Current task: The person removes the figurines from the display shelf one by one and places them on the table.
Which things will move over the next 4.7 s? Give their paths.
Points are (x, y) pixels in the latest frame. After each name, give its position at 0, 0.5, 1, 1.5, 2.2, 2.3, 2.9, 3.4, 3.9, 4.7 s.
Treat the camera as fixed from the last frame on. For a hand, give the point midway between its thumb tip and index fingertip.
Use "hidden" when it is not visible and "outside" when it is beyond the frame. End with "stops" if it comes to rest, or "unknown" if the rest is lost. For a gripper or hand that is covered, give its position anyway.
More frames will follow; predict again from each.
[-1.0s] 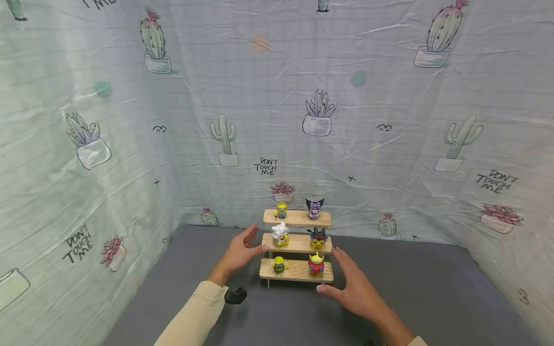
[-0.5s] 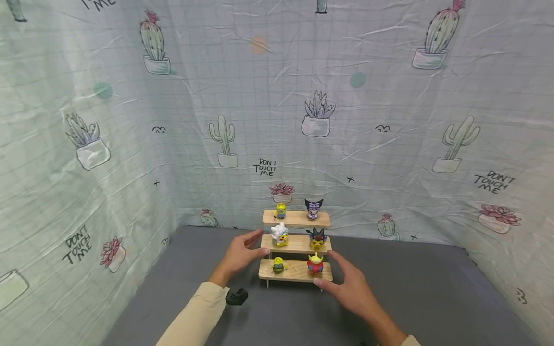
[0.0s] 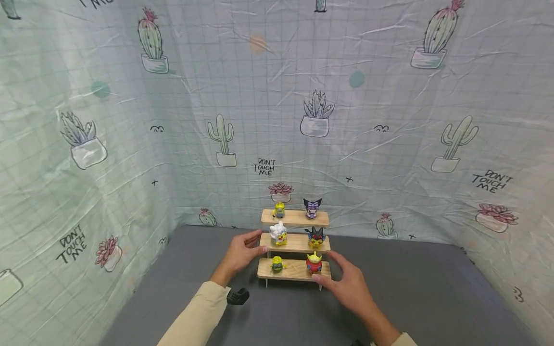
right hand: (318, 263) (318, 261) (321, 258) (325, 246) (324, 230) (323, 227) (322, 217) (319, 209) (316, 204) (310, 205)

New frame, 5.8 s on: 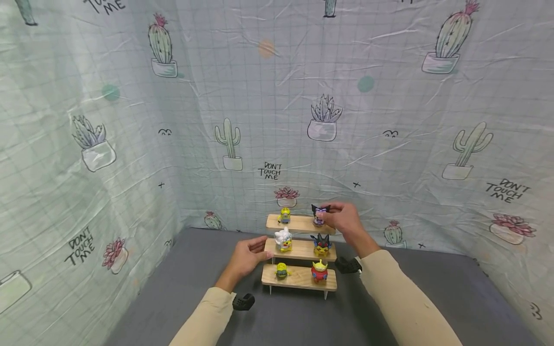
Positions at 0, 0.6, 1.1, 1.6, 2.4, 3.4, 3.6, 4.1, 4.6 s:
purple and black Kuromi figurine: (319, 214) (323, 213) (332, 214) (342, 214) (355, 220) (369, 223) (371, 224) (376, 225) (385, 228)
right hand: (317, 211) (321, 209) (329, 210) (340, 210) (354, 215) (366, 220) (369, 221) (375, 222) (382, 224)

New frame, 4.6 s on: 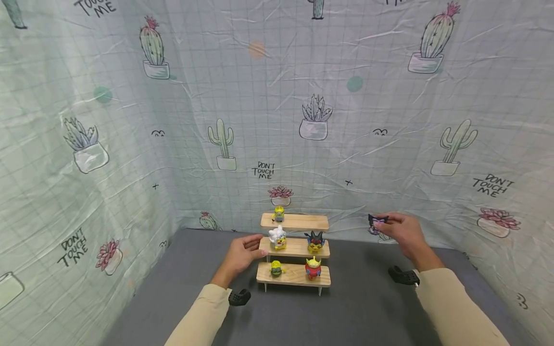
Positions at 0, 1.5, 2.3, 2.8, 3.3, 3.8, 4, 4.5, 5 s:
purple and black Kuromi figurine: (376, 224) (390, 231) (396, 237) (396, 239) (397, 242) (399, 246) stops
right hand: (373, 221) (389, 229) (394, 233) (395, 237) (397, 240) (398, 244) stops

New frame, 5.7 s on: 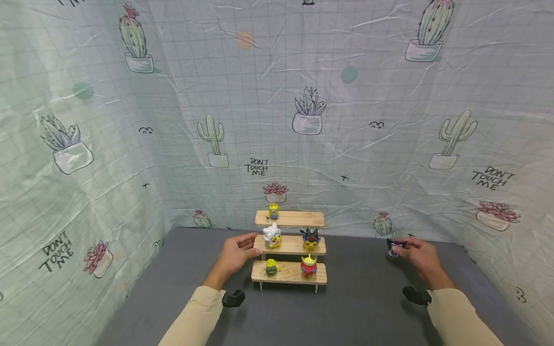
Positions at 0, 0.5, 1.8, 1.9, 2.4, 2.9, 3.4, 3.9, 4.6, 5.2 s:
right hand: (393, 246) (393, 247) (391, 251) (391, 252) (391, 254) (392, 252) (400, 245) (400, 235) (384, 225) (370, 220)

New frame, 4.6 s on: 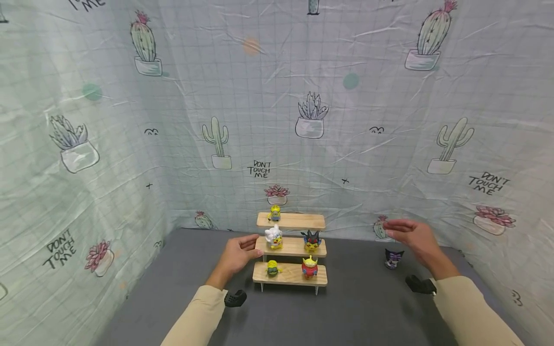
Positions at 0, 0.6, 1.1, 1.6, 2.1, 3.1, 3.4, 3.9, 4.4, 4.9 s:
right hand: (384, 227) (370, 222) (357, 219) (344, 215) (333, 212) (304, 210) (294, 210) (280, 209) (274, 210) (271, 209)

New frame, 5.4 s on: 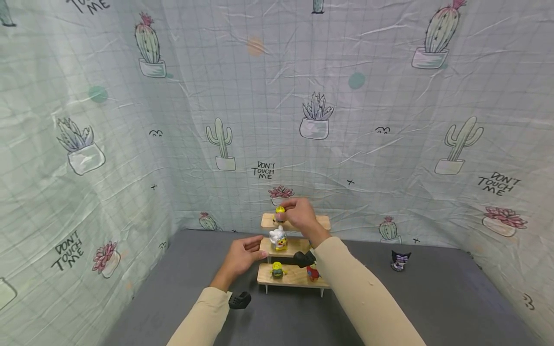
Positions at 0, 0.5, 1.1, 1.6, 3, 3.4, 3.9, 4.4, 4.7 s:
small yellow minion figurine: (280, 213) (284, 210) (293, 207) (306, 207) (328, 211) (333, 213) (341, 216) (347, 219) (352, 221)
right hand: (276, 211) (278, 209) (288, 206) (302, 205) (325, 209) (330, 211) (338, 214) (345, 216) (349, 218)

